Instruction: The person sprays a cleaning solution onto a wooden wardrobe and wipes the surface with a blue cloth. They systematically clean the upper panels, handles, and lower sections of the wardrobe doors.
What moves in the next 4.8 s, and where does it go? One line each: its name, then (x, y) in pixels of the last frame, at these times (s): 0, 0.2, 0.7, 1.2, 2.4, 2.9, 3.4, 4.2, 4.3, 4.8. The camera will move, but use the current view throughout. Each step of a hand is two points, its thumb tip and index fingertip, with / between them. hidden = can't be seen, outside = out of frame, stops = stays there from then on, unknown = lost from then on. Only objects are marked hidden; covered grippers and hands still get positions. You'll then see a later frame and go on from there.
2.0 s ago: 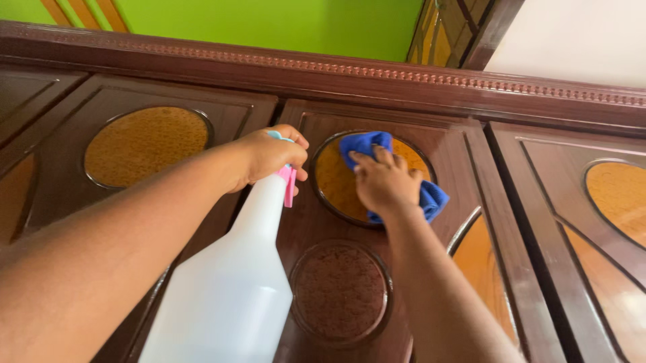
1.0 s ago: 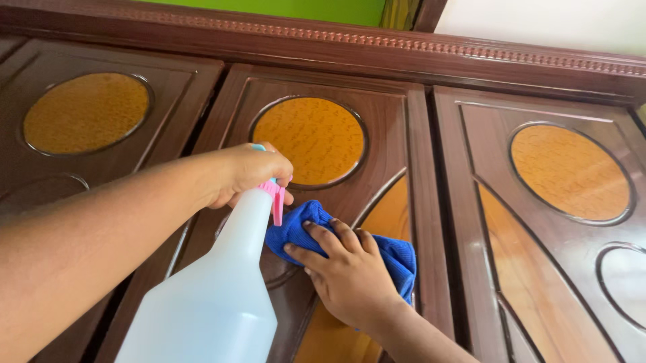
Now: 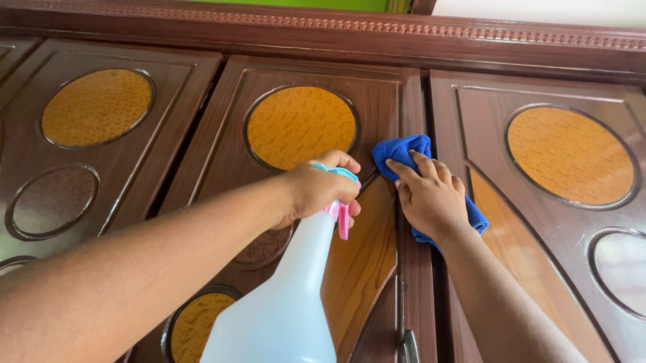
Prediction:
white spray bottle with pink trigger: (283, 302) (278, 302) (293, 291) (277, 296) (255, 299) (249, 296) (208, 296) (165, 277) (159, 275) (102, 258)
blue cloth: (428, 190) (425, 191) (409, 225) (414, 269) (449, 247) (436, 241) (419, 188) (388, 201) (391, 202) (332, 199)
left hand: (349, 195)/(357, 171) (352, 196)/(360, 173) (343, 179)/(351, 159) (337, 183)/(345, 164) (313, 194)/(325, 172) (310, 189)/(323, 169) (271, 181)/(283, 160) (246, 162)/(262, 149) (243, 162)/(258, 148) (168, 150)/(199, 134)
right hand: (400, 185)/(391, 162) (397, 186)/(387, 164) (371, 234)/(350, 211) (382, 301)/(383, 292) (412, 251)/(408, 241) (395, 246)/(383, 228) (381, 176)/(378, 157) (352, 190)/(347, 170) (357, 192)/(351, 174) (292, 189)/(288, 164)

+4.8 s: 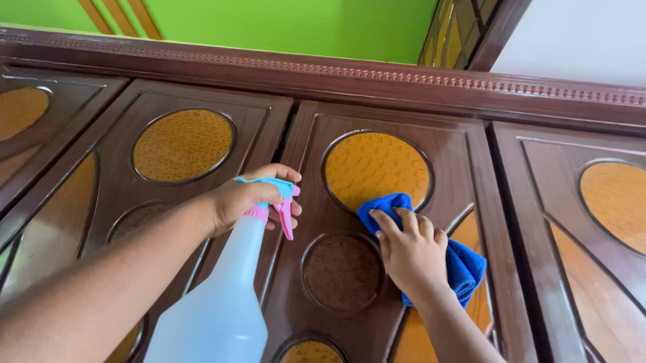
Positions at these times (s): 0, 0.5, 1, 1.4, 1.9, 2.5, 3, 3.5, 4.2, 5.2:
white spray bottle with pink trigger: (218, 300) (183, 289) (182, 295) (187, 293) (188, 299) (188, 307) (182, 308) (176, 308) (188, 272) (219, 271)
blue cloth: (422, 248) (349, 211) (299, 239) (349, 212) (304, 225) (331, 232) (321, 228) (369, 235) (452, 235) (457, 209)
left hand: (282, 198)/(299, 181) (225, 197)/(247, 177) (216, 199)/(239, 179) (217, 202)/(242, 183) (215, 205)/(239, 185) (216, 205)/(240, 187) (214, 204)/(238, 185) (222, 204)/(242, 189) (253, 186)/(270, 167) (270, 176)/(284, 156)
right hand: (380, 235)/(375, 211) (316, 200)/(311, 181) (267, 240)/(257, 220) (320, 195)/(321, 177) (274, 224)/(269, 204) (298, 224)/(293, 209) (289, 223)/(289, 202) (337, 226)/(336, 204) (414, 215)/(412, 195) (424, 197)/(422, 177)

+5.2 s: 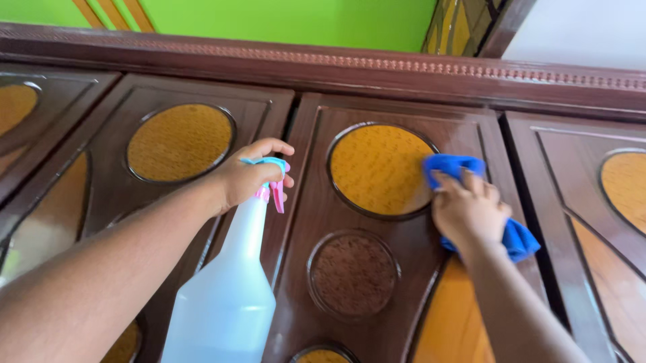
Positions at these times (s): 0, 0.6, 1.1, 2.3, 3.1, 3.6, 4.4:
white spray bottle with pink trigger: (227, 277) (193, 255) (203, 247) (148, 323) outside outside outside
blue cloth: (477, 207) (345, 198) (367, 168) (401, 268) (282, 334) (299, 250) (306, 264)
left hand: (279, 175)/(292, 153) (255, 157)/(269, 142) (269, 156)/(280, 148) (209, 218)/(243, 200) (208, 237)/(235, 221) (208, 274)/(230, 246) (222, 261)/(238, 225)
right hand: (441, 194)/(439, 173) (315, 187)/(312, 167) (341, 155)/(333, 138) (362, 254)/(362, 226) (252, 345)/(229, 322) (277, 241)/(257, 225) (271, 262)/(262, 242)

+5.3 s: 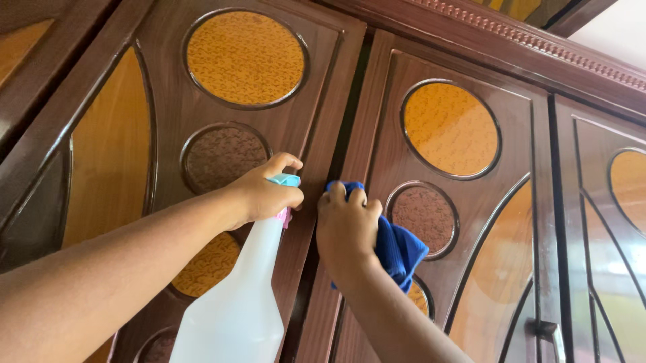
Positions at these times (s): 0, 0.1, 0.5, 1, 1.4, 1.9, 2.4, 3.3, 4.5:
white spray bottle with pink trigger: (237, 297) (230, 298) (218, 276) (264, 226) (255, 211) (255, 246) (260, 291) (213, 298) (221, 294)
blue cloth: (371, 238) (371, 253) (372, 275) (384, 150) (401, 86) (388, 129) (376, 226) (418, 222) (466, 238)
left hand: (298, 202)/(300, 167) (295, 203)/(296, 167) (291, 186)/(294, 152) (313, 141)/(318, 114) (307, 145)/(312, 124) (308, 170)/(313, 143) (305, 199)/(310, 171) (281, 196)/(295, 168) (282, 200)/(297, 173)
right hand: (327, 216)/(330, 200) (327, 235)/(327, 215) (316, 258)/(312, 250) (343, 132)/(342, 130) (366, 53)/(370, 39) (352, 102)/(349, 89) (338, 214)/(323, 189) (388, 209)/(369, 190) (443, 208)/(436, 190)

